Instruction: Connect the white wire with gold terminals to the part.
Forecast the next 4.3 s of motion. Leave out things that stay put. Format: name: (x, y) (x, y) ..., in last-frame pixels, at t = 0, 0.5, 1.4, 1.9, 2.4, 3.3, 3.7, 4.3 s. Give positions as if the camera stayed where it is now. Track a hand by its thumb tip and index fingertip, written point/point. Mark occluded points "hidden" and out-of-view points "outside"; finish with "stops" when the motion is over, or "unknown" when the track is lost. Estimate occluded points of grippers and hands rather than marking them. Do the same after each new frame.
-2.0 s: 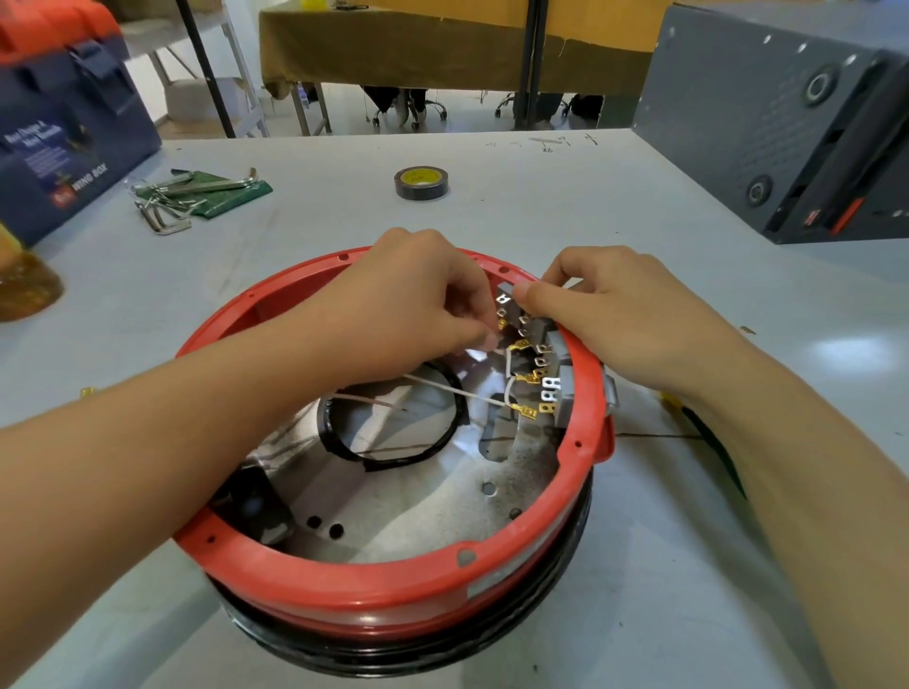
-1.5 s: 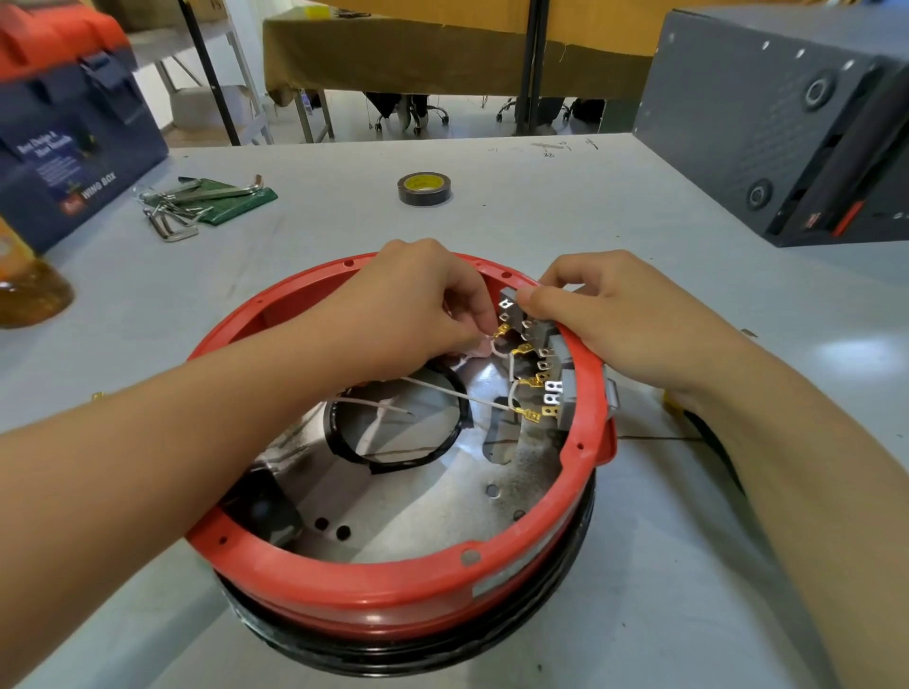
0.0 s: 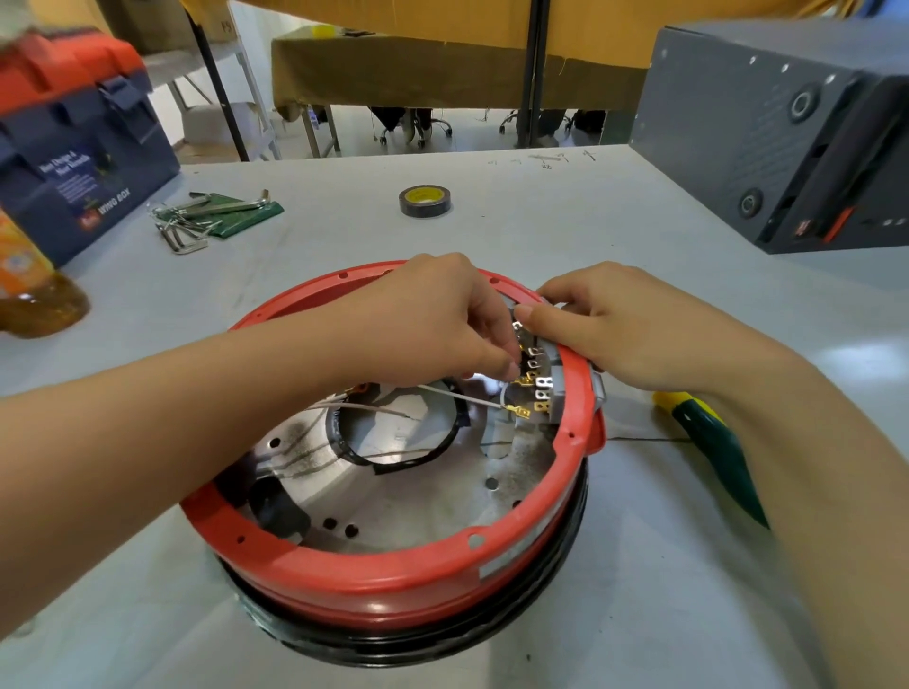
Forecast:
left hand: (525, 367)/(525, 367) (531, 391)/(524, 388) (519, 379)/(515, 380) (519, 378)/(513, 385) (527, 376)/(523, 386) (517, 374)/(516, 380) (516, 375)/(517, 384) (521, 375)/(523, 384)
right hand: (505, 298)/(536, 341) (509, 297)/(520, 340) (510, 296)/(514, 333) (508, 297)/(512, 330) (508, 297)/(514, 330) (506, 296)/(512, 328) stops

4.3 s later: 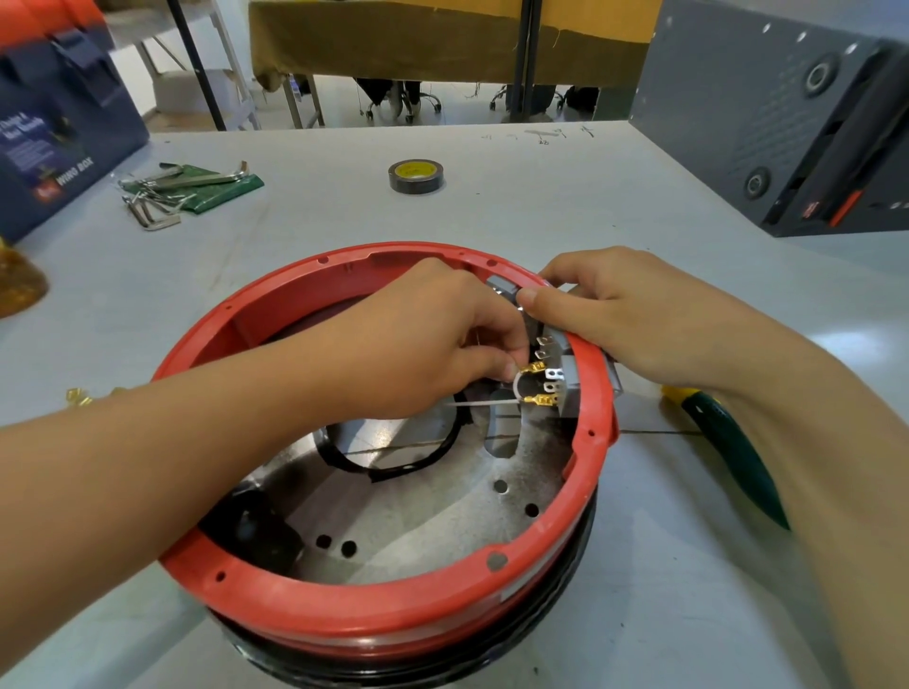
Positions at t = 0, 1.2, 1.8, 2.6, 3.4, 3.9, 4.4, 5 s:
round red appliance housing: (386, 448) (383, 466) stops
white wire with gold terminals: (517, 399) (524, 398) (522, 400) (522, 397) (542, 396) (533, 401) (539, 400) (540, 398)
left hand: (525, 366)/(527, 376) (522, 365)/(522, 374) (520, 362)/(521, 373) (515, 363)/(529, 373) (547, 408)/(540, 407) (533, 409)/(533, 411) stops

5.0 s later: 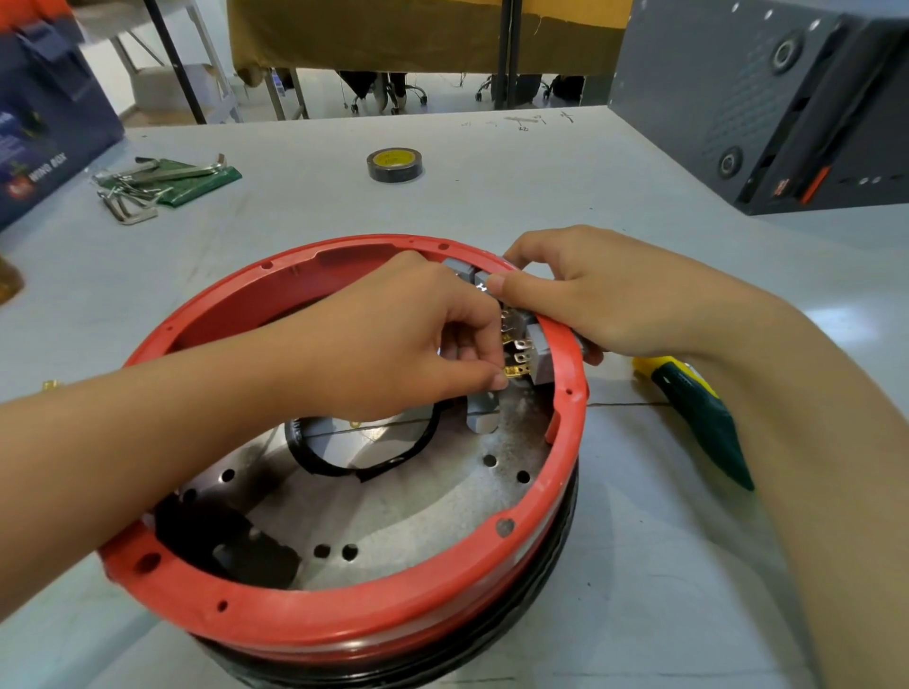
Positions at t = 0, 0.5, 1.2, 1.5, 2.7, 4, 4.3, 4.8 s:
round red appliance housing: (352, 443) (351, 443) (354, 443) (354, 443) (356, 442) (364, 441) (364, 439) (389, 436)
white wire with gold terminals: (510, 372) (512, 372) (491, 376) (493, 377) (496, 377) (493, 373) (494, 370) (494, 348)
left hand: (509, 379)/(501, 385) (510, 380)/(508, 386) (499, 366)/(508, 371) (499, 364)/(501, 372) (500, 364)/(504, 369) (488, 343)/(485, 338) (488, 342)/(486, 338) (401, 287)/(418, 260)
right hand: (478, 267)/(490, 289) (478, 266)/(491, 292) (479, 267)/(489, 291) (481, 268)/(492, 293) (481, 264)/(497, 299) (479, 267)/(487, 299) (479, 263)/(483, 294) (483, 270)/(487, 251)

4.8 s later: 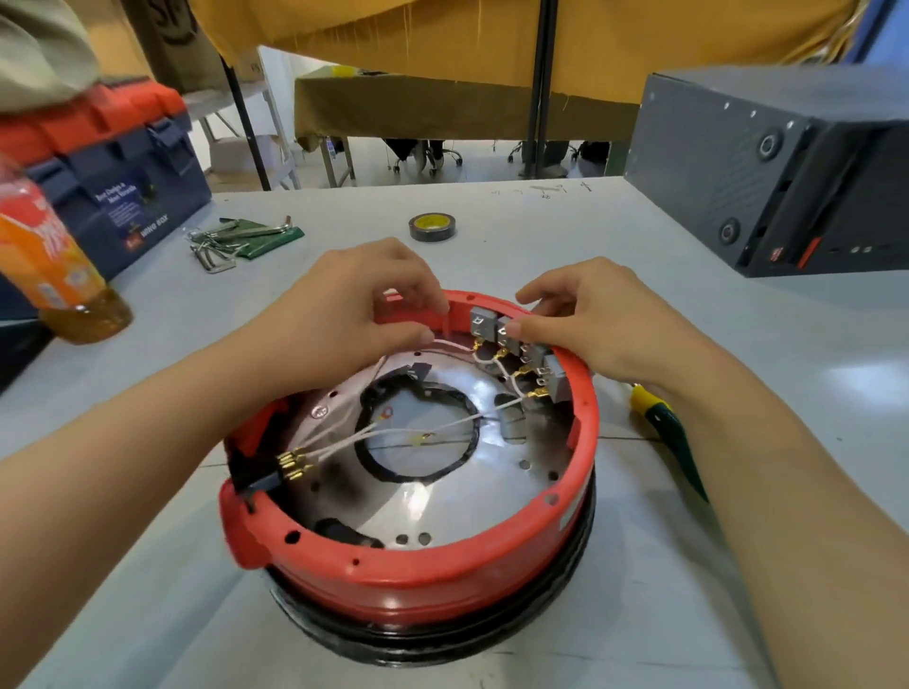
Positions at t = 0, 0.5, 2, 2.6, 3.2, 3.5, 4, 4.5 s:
round red appliance housing: (418, 455) (442, 456) (463, 437) (463, 438) (429, 443) (416, 452) stops
white wire with gold terminals: hidden (149, 487) (99, 385) (155, 403) (253, 343) (366, 359) (418, 344) (421, 331)
left hand: (435, 331)/(449, 310) (298, 323)/(323, 316) (176, 332)/(171, 304) (197, 353)/(195, 306) (317, 270)/(305, 272) (384, 266)/(386, 261) (377, 284)/(411, 252) (373, 281)/(377, 256)
right hand: (501, 319)/(506, 304) (491, 325)/(483, 309) (478, 313)/(463, 306) (477, 313)/(462, 301) (408, 282)/(405, 291) (383, 310)/(379, 302) (427, 320)/(422, 306) (433, 313)/(427, 293)

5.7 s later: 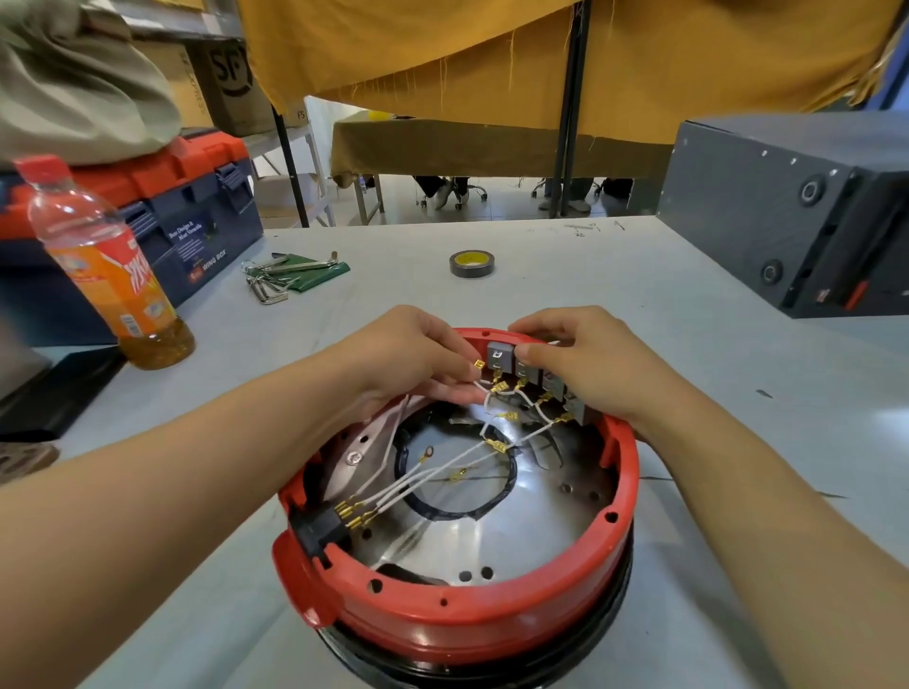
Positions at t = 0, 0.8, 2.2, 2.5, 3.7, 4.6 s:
round red appliance housing: (460, 486) (447, 485) (439, 485) stops
left hand: (467, 380)/(476, 370) (489, 387)/(505, 383) (509, 394)/(518, 391) (509, 392)/(520, 390) (513, 394)/(523, 405) (514, 387)/(524, 396)
right hand: (515, 342)/(500, 322) (523, 338)/(512, 329) (519, 340)/(534, 358) (517, 339)/(533, 357) (517, 337)/(553, 364) (517, 337)/(550, 367)

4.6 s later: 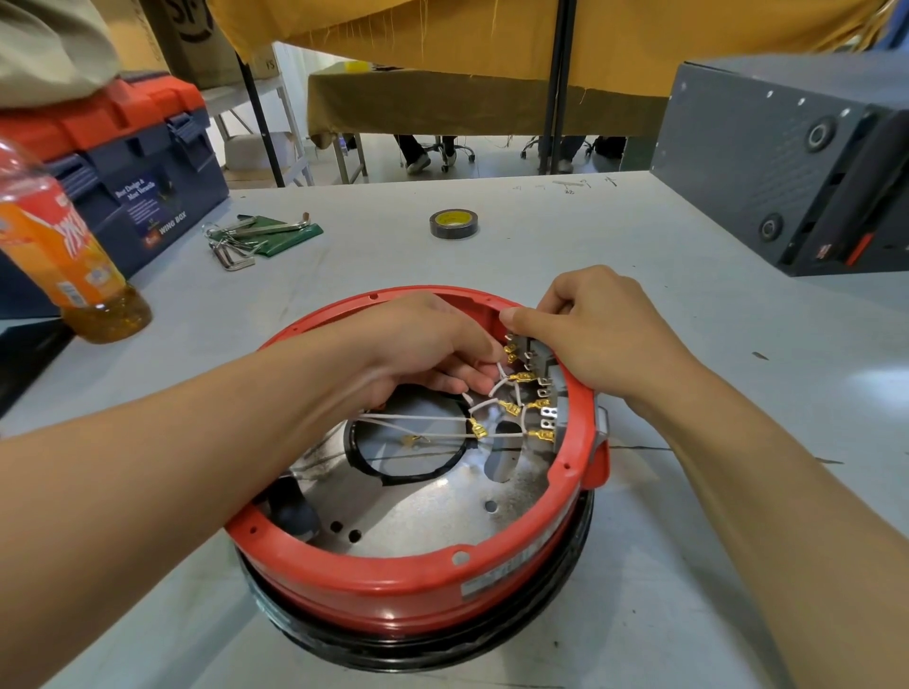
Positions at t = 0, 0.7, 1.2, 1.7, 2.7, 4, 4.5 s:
round red appliance housing: (415, 460) (415, 458) (416, 458) (414, 458) (409, 444) stops
left hand: (496, 354)/(506, 364) (501, 357)/(500, 365) (511, 364)/(498, 362) (530, 365)/(518, 372) (533, 384)/(521, 383) (520, 372)/(516, 382) (527, 371)/(518, 378)
right hand: (498, 300)/(534, 332) (496, 303)/(533, 326) (494, 305)/(531, 326) (510, 314)/(542, 332) (520, 304)/(543, 336) stops

